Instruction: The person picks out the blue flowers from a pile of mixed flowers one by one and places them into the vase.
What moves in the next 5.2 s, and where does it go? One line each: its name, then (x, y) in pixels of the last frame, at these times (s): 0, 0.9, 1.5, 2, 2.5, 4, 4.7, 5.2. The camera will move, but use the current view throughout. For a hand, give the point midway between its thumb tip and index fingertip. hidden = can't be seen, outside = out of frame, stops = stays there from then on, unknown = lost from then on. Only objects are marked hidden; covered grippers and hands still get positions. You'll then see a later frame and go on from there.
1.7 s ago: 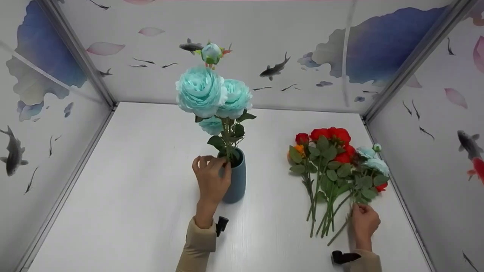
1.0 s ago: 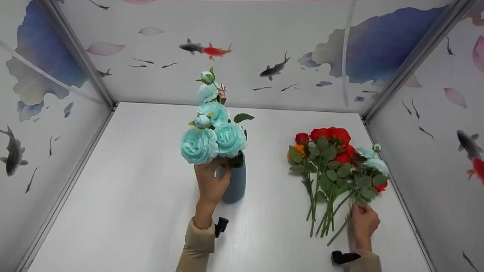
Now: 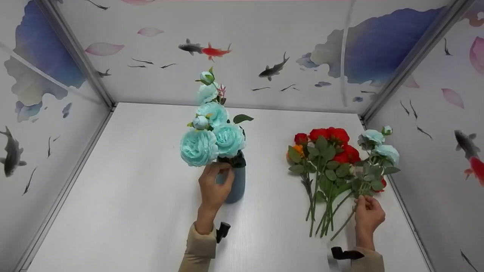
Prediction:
light blue flower stem with two blooms and a bud: (374, 162) (363, 135) (341, 127) (326, 124) (309, 122) (290, 125) (268, 116) (238, 96)
left hand: (235, 169) (256, 182) (265, 185) (272, 188) (281, 193) (277, 191) (262, 183) (241, 169)
right hand: (363, 197) (345, 180) (326, 174) (313, 173) (299, 174) (281, 177) (275, 172) (263, 169)

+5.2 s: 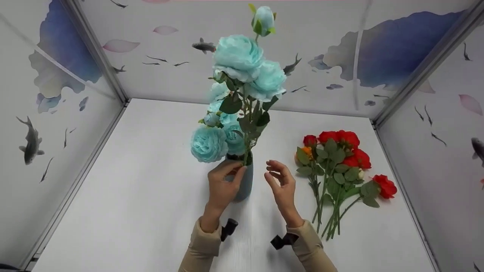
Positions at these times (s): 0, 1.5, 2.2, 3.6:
light blue flower stem with two blooms and a bud: (250, 94) (195, 81) (199, 92) (196, 120)
left hand: (250, 167) (234, 139) (234, 142) (232, 156)
right hand: (271, 168) (262, 166) (260, 166) (256, 167)

